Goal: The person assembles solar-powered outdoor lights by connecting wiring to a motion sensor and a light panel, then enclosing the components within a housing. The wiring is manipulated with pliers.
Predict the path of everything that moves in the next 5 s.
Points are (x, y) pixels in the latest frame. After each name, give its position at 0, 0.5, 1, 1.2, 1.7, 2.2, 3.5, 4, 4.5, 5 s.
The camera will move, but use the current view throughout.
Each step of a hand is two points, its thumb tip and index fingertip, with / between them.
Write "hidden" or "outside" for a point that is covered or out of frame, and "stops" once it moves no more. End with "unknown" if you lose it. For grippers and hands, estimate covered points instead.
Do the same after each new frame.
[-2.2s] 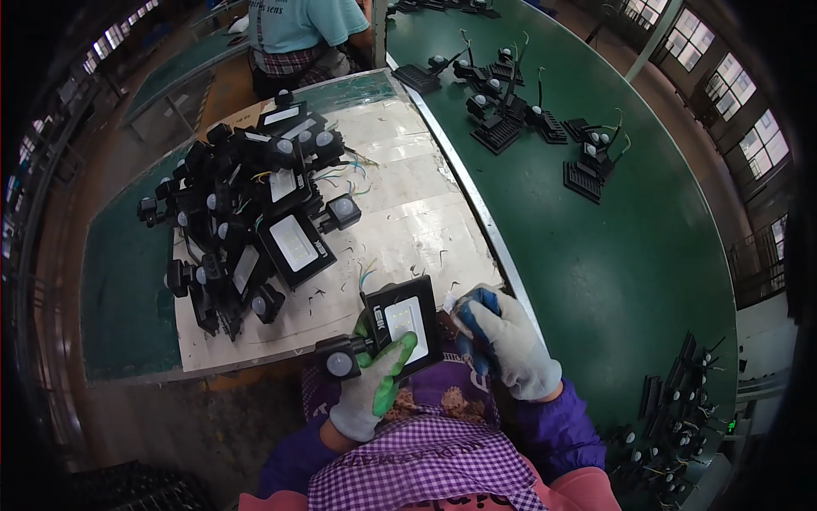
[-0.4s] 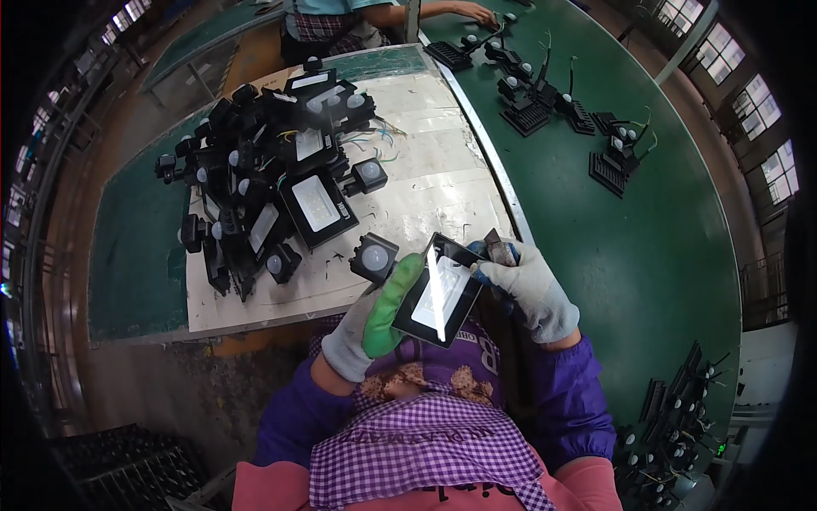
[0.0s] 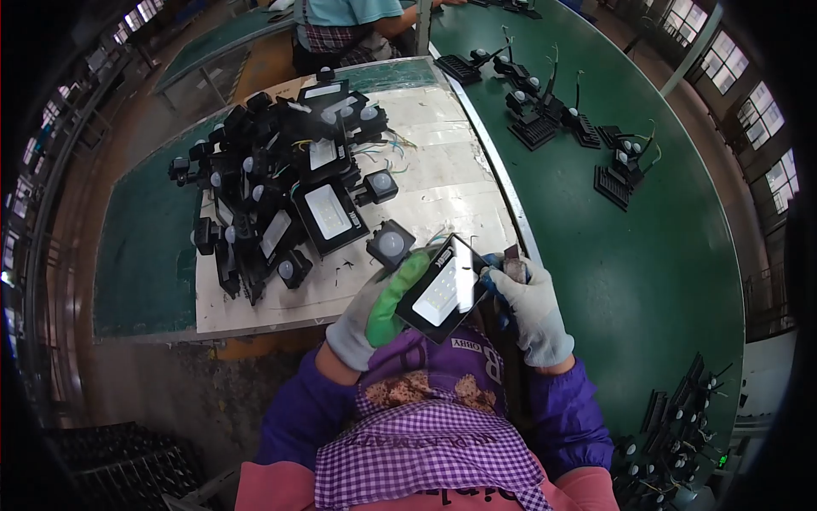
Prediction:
black floodlight with motion sensor: (442, 289) (446, 274) (459, 279) (459, 273) (466, 257) (456, 291) (461, 261) (453, 261) stops
small metal scraper blade: (513, 264) (458, 321) (434, 316) (451, 303) (492, 267) (533, 231) hidden hidden hidden (555, 231)
left hand: (414, 259)/(443, 252) (418, 253)/(437, 241) (448, 290)/(456, 244) (446, 292)/(455, 244) (460, 286)/(445, 225) (427, 264)/(454, 257) (470, 289)/(445, 217) (463, 289)/(443, 215) (463, 286)/(439, 213) (466, 285)/(448, 219)
right hand: (488, 272)/(483, 263) (459, 345)/(463, 321) (439, 337)/(445, 319) (446, 323)/(461, 282) (470, 262)/(467, 239) (537, 246)/(494, 236) (479, 214)/(478, 196) (482, 244)/(480, 233) (475, 261)/(470, 248) (532, 227)/(529, 210)

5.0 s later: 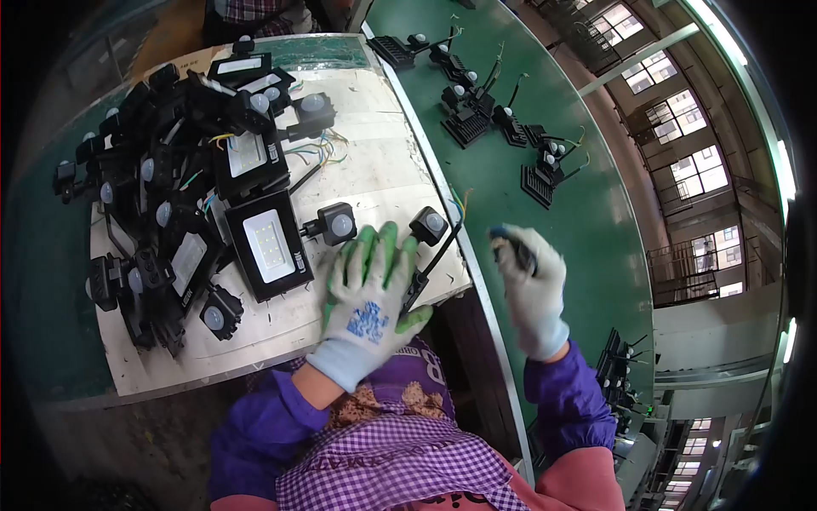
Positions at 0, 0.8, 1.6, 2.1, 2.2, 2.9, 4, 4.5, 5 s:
black floodlight with motion sensor: (411, 284) (390, 253) stops
black floodlight with motion sensor: (268, 245) (268, 245) (268, 245) (268, 245) (268, 245) (268, 245) (380, 302) (396, 275) hidden
small metal scraper blade: (523, 255) (506, 249) (511, 240) (515, 235) (517, 236) (534, 215) hidden hidden hidden
left hand: (423, 307)/(404, 238) (461, 284)/(456, 242) (459, 293)/(462, 255) (461, 286)/(462, 247) (462, 290)/(464, 249) (472, 279)/(477, 224) (376, 315)/(352, 237) (402, 260)/(401, 238) unknown
right hand: (498, 250)/(496, 232) (485, 252)/(470, 247) (488, 247)/(482, 264) (492, 237)/(478, 257) (494, 239)/(482, 258) (511, 222)/(506, 228) (400, 273)/(380, 230) (526, 294)/(528, 272) unknown

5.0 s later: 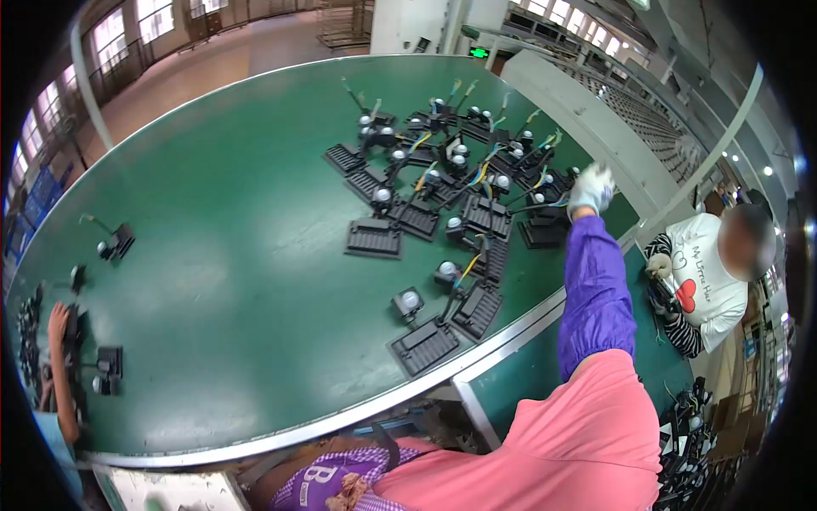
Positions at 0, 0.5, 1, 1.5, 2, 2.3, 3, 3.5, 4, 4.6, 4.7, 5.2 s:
black floodlight with motion sensor: (424, 345) (424, 345) (320, 358) hidden hidden hidden hidden hidden hidden hidden hidden hidden
bunch of black floodlights: (460, 236) (460, 236) (419, 238) (222, 275) (86, 405) stops
black floodlight with motion sensor: (476, 309) (470, 285) (374, 304) (150, 342) hidden hidden hidden hidden hidden hidden hidden hidden
bunch of black floodlights: (370, 166) (370, 166) (370, 166) (370, 166) (370, 166) (370, 166) (356, 162) (157, 256) (114, 314) (83, 377) stops
bunch of black floodlights: hidden hidden hidden (437, 161) (437, 161) (437, 161) (437, 161) (437, 161) (437, 161) (221, 247) (178, 275) (88, 327)

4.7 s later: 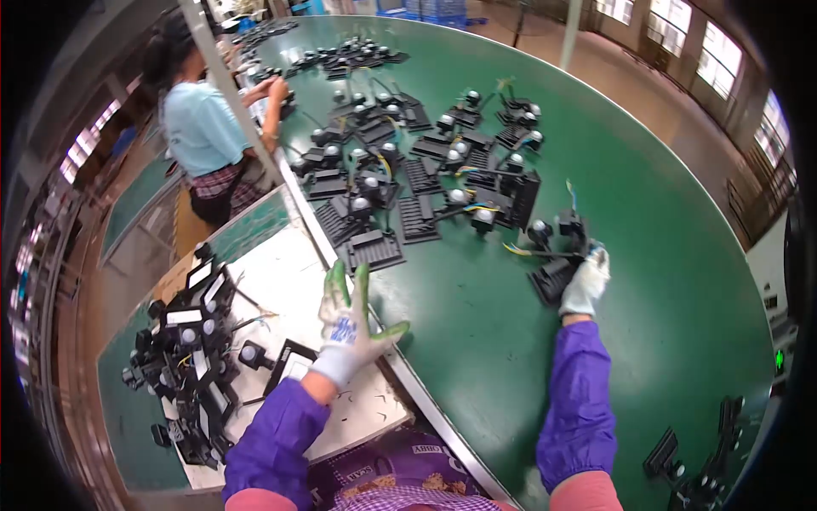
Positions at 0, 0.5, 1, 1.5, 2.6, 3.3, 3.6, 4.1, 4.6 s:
black floodlight with motion sensor: (292, 368) (292, 368) (292, 368) (313, 387) (301, 430) (321, 440) (324, 449) (341, 463) (324, 460)
small metal scraper blade: hidden hidden hidden (338, 361) (298, 446) (316, 428) (332, 428) (348, 446) (355, 419)
bunch of black floodlights: (559, 255) (457, 161) (445, 170) stops
left hand: (401, 330)/(361, 264) (408, 412)/(395, 378) (260, 398)/(258, 383) (293, 411)/(293, 387) (307, 456)/(292, 429) (318, 459)/(309, 432) (321, 467)/(311, 437) (335, 484)/(332, 452) (314, 469)/(318, 447)
right hand: (600, 252)/(594, 247) (462, 175)/(462, 173) (348, 308)/(347, 314) (315, 366)/(316, 361) (301, 443)/(311, 457) (316, 428)/(326, 429) (331, 431)/(344, 429) (348, 455)/(357, 432) (336, 446)/(344, 429)

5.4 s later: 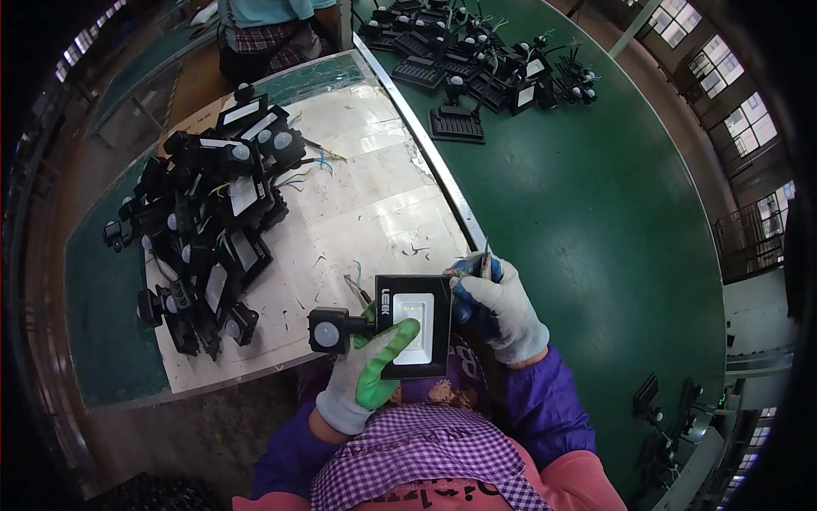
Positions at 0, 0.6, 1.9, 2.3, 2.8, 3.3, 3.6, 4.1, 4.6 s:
black floodlight with motion sensor: (412, 326) (410, 311) (416, 289) (418, 255) (447, 266) (425, 269) (404, 281) stops
small metal scraper blade: (485, 262) (484, 242) hidden (497, 206) hidden hidden hidden hidden hidden
left hand: (395, 371)/(416, 325) (403, 347)/(421, 318) (429, 302)/(403, 253) (415, 346)/(395, 287) (456, 290)/(446, 218) (442, 288)/(414, 220) (421, 309)/(386, 233) (417, 307)/(381, 235) (416, 307)/(380, 237)
right hand: (461, 283)/(455, 275) (461, 266)/(448, 265) (434, 304)/(438, 262) (490, 219)/(458, 220) (474, 219)/(480, 213) (507, 232)/(504, 232) (454, 289)/(436, 262) (441, 273)/(437, 267) (426, 279)/(416, 259)

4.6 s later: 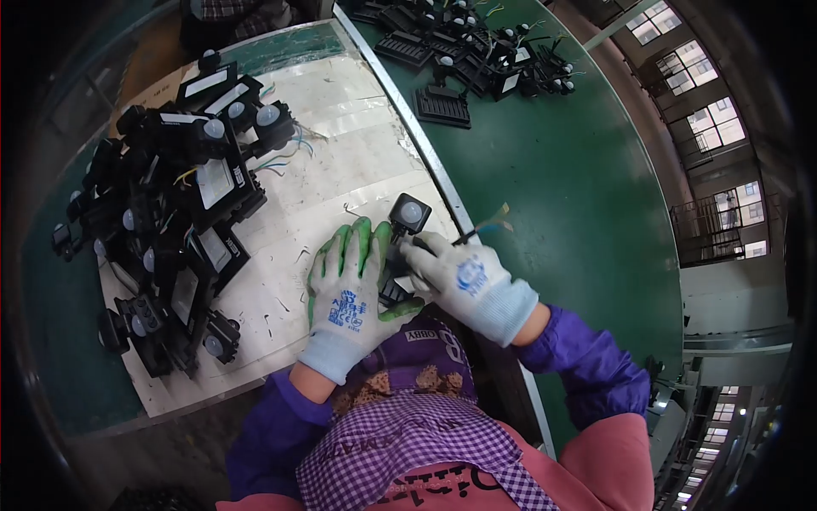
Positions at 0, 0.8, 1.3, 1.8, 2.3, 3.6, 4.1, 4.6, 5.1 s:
black floodlight with motion sensor: (396, 275) (363, 256) stops
black floodlight with motion sensor: (217, 183) (217, 183) (217, 183) (217, 183) (217, 183) (217, 183) (286, 193) (409, 258) (440, 338)
small metal scraper blade: hidden (482, 221) (477, 221) (500, 216) (496, 211) hidden hidden hidden (489, 314)
left hand: (415, 303)/(375, 228) (416, 262)/(423, 234) (446, 264)/(447, 225) (452, 258)/(441, 238) (451, 272)/(443, 239) (286, 246)/(301, 228) (346, 269)/(339, 224) (422, 300)/(430, 309) (437, 357)/(442, 348)
right hand: (429, 275)/(418, 254) (442, 242)/(434, 228) (447, 222)/(437, 230) (470, 222)/(463, 238) (464, 231)/(451, 245) (365, 84)/(366, 65) (343, 226)/(365, 187) (507, 268)/(506, 240) (472, 330)/(461, 325)

